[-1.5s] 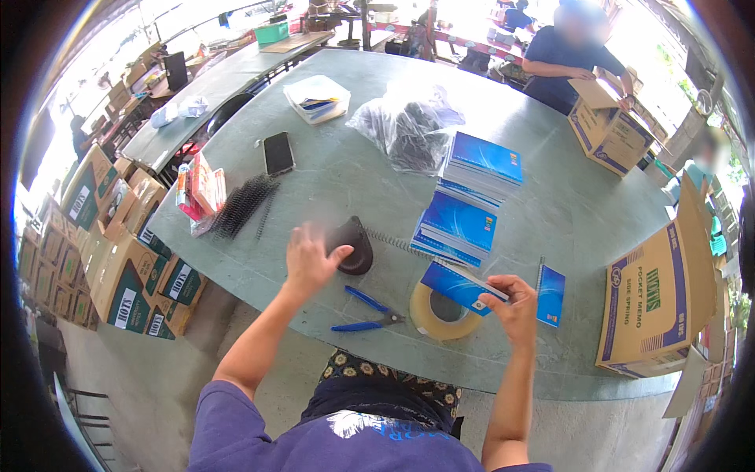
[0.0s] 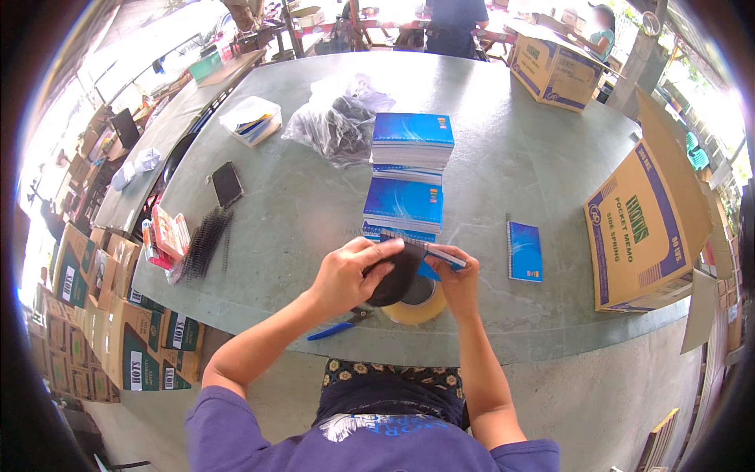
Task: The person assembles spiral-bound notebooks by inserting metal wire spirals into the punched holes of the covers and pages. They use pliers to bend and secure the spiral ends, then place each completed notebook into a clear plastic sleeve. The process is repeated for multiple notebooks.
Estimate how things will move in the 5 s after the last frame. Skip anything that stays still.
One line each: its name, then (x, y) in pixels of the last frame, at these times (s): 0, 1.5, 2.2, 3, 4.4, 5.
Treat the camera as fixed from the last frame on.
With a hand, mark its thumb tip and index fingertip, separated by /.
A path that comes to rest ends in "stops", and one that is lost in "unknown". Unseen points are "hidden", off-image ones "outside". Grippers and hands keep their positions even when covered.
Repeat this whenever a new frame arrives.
black rubber pad: (396, 274) (297, 248) stops
blue pocket notebook: (431, 257) (408, 263) (419, 261) (442, 263) (525, 251) (525, 251)
blue pocket notebook: (405, 201) (405, 201) (405, 201) (405, 201) (405, 201) (419, 232)
black wire spiral: (393, 240) (399, 252) (414, 252) (442, 258) (508, 247) (508, 247)
black wire spiral: (226, 248) (226, 248) (226, 248) (226, 248) (226, 248) (212, 260)
left hand: (385, 267)/(399, 244) (275, 234)/(272, 223) (453, 278)/(457, 264) (441, 263)/(443, 252) (403, 311)/(415, 286) (224, 260)/(218, 262)
right hand: (423, 263)/(425, 250) (428, 270)/(421, 253) (440, 277)/(439, 270) (461, 268)/(464, 260) (436, 220)/(435, 206) (431, 230)/(424, 220)

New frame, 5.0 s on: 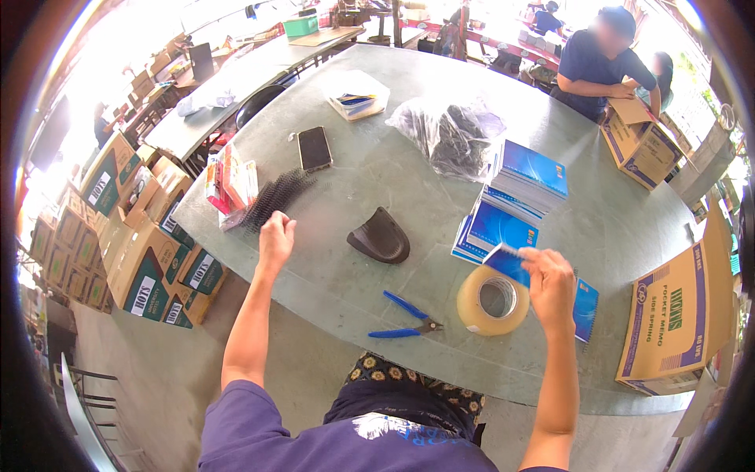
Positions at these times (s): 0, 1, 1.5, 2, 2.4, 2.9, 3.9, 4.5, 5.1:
blue-handled pliers: (409, 320) (409, 320) (409, 320) (409, 320) (409, 320) (410, 324) (461, 267) (432, 298) (377, 284)
blue pocket notebook: (512, 264) (494, 285) (493, 285) (499, 291) stops
black wire spiral: (281, 218) (472, 267) (476, 270) (469, 267) (468, 262) (464, 260) hidden (454, 272) (453, 261)
left hand: (292, 222)/(284, 221) (455, 273)/(458, 267) (465, 269)/(464, 260) (450, 272)/(443, 257) (453, 273)/(452, 253) (389, 335)/(419, 311) (444, 281)/(439, 258) (442, 317)/(425, 305) (361, 235)/(347, 218)
right hand: (523, 266)/(520, 255) (490, 283)/(491, 277) (491, 283)/(488, 274) (478, 279)/(486, 267) (479, 279)/(485, 268) (479, 273)/(486, 264) (479, 273)/(485, 266) (466, 286)/(469, 278) (510, 302)/(516, 290)

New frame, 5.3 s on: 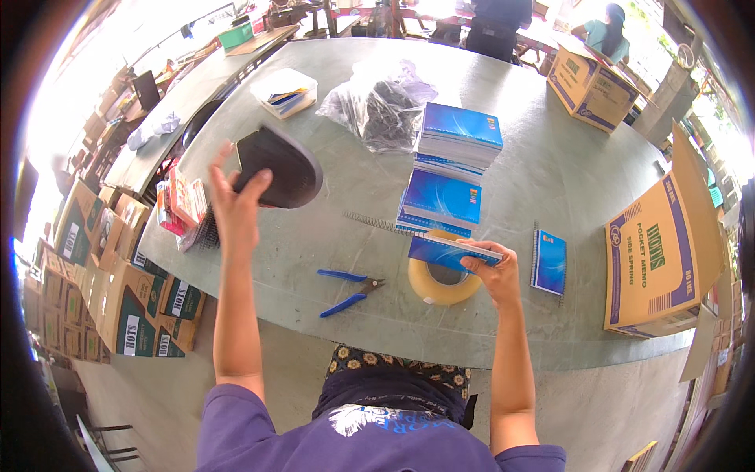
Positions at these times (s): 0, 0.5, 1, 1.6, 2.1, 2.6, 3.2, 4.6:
black rubber pad: (280, 169) (412, 272) (444, 266) (463, 269) (407, 329) stops
blue pocket notebook: (453, 253) (455, 260) (464, 260) (474, 267) (457, 259) (450, 258) (543, 231) (548, 259)
blue pocket notebook: (444, 196) (444, 196) (444, 196) (444, 196) (444, 196) (444, 196) (444, 196) (464, 246)
black wire spiral: (534, 256) (534, 256) (534, 256) (534, 256) (534, 256) (534, 256) (540, 226) hidden
black wire spiral: (380, 223) (390, 228) (431, 238) (446, 247) (459, 255) (447, 249) (546, 229) (534, 253)
left hand: (280, 181)/(256, 156) (394, 264)/(413, 243) (419, 258)/(433, 234) (445, 260)/(460, 236) (446, 273)/(448, 255) (478, 273)/(482, 264) (490, 258)/(502, 234) (300, 220)/(303, 220)
right hand: (462, 257)/(465, 245) (461, 264)/(461, 252) (462, 269)/(462, 254) (454, 273)/(453, 257) (462, 262)/(459, 247) (468, 273)/(465, 268) (547, 268)/(552, 248) (468, 246)/(469, 237)

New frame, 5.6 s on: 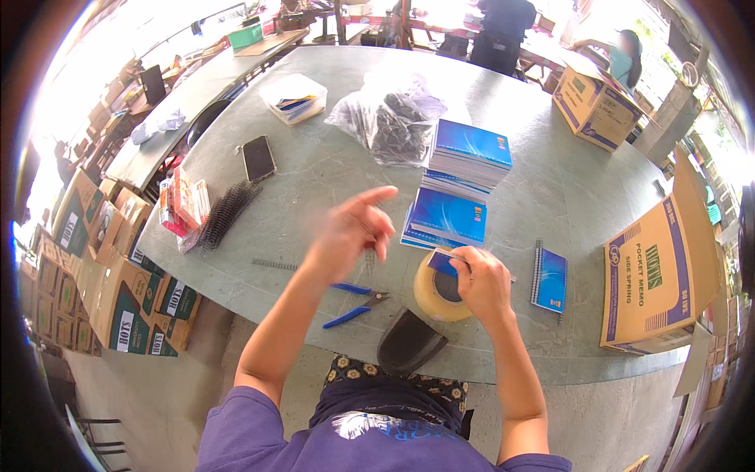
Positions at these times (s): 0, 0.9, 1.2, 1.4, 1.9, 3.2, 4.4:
black rubber pad: (409, 342) (409, 342) (409, 342) (409, 342) (409, 342) (409, 342) (403, 249)
blue-handled pliers: (357, 302) (357, 302) (357, 302) (357, 302) (357, 302) (422, 259) hidden
black wire spiral: (367, 256) (360, 253) (407, 265) (412, 259) (412, 256) (393, 231) (436, 254)
left hand: (377, 212)/(385, 205) (368, 248)/(375, 244) (408, 266)/(415, 265) (411, 262)/(412, 258) (416, 263)/(412, 250) (399, 278)/(394, 250) (393, 270)/(390, 247)
right hand: (455, 261)/(457, 253) (451, 262)/(447, 253) (446, 263)/(442, 255) (446, 263)/(440, 255) (440, 263)/(441, 252) (435, 260)/(441, 248) (472, 280)/(474, 266)

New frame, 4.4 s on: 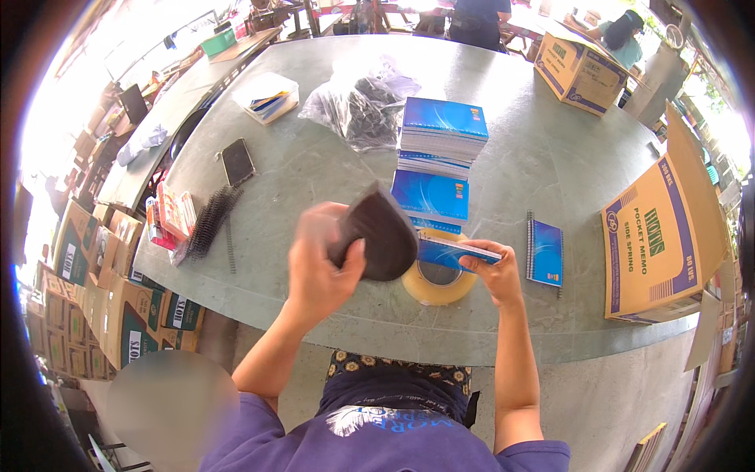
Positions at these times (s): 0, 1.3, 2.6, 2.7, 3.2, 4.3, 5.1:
black rubber pad: (377, 235) (461, 273) (378, 326) stops
blue pocket notebook: (455, 254) (470, 270) (467, 276) (464, 277) (444, 267) (493, 263) (548, 251)
black wire spiral: (419, 236) (477, 265) (452, 263) (452, 264) (437, 260) (519, 278) (564, 255)
left hand: (372, 258)/(365, 235) (435, 246)/(456, 220) (460, 282)/(465, 266) (465, 284)/(471, 265) (471, 290)/(483, 278) (485, 313)/(498, 289) (437, 298)/(450, 281)
right hand: (459, 260)/(461, 245) (454, 276)/(452, 258) (458, 282)/(459, 274) (457, 284)/(459, 274) (459, 288)/(463, 275) (515, 270)/(502, 261) (560, 249)/(564, 243)

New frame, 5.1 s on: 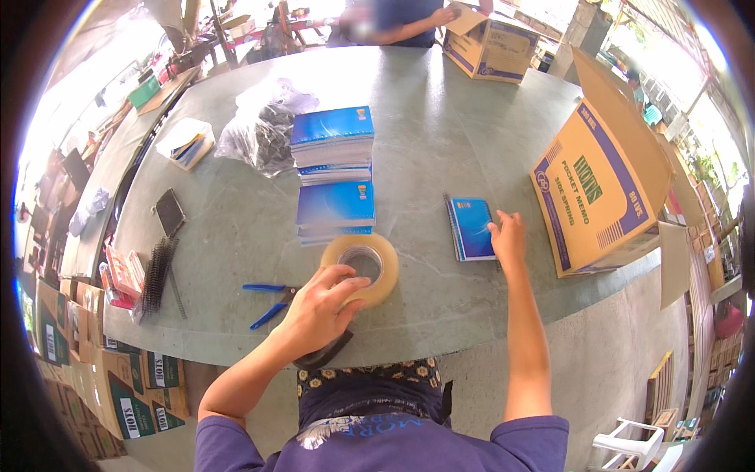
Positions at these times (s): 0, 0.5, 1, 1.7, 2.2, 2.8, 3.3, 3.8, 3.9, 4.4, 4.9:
blue pocket notebook: (335, 202) (335, 202) (335, 202) (334, 216) (350, 236) (361, 271) (358, 272) (345, 266) (341, 267) (339, 260) (341, 260)
black wire spiral: (177, 294) (177, 294) (177, 294) (177, 294) (177, 294) (177, 294) (177, 294) (177, 281) (187, 280) (259, 277) (301, 261)
left hand: (357, 303)/(363, 284) (331, 263)/(331, 258) (316, 229)/(316, 228) (312, 235)/(313, 226) (316, 246)/(321, 235) (355, 280)/(351, 261) (353, 285)/(352, 271) (214, 254)/(201, 257) (183, 269)/(172, 277) (262, 269)/(268, 270) (312, 259)/(313, 269)
right hand: (487, 222)/(490, 215) outside outside outside (404, 297)/(407, 234) (380, 272)/(392, 249) (365, 283)/(382, 253) (357, 260)/(352, 252) (355, 257)/(351, 249) (345, 251)/(339, 242) (340, 253)/(331, 244)

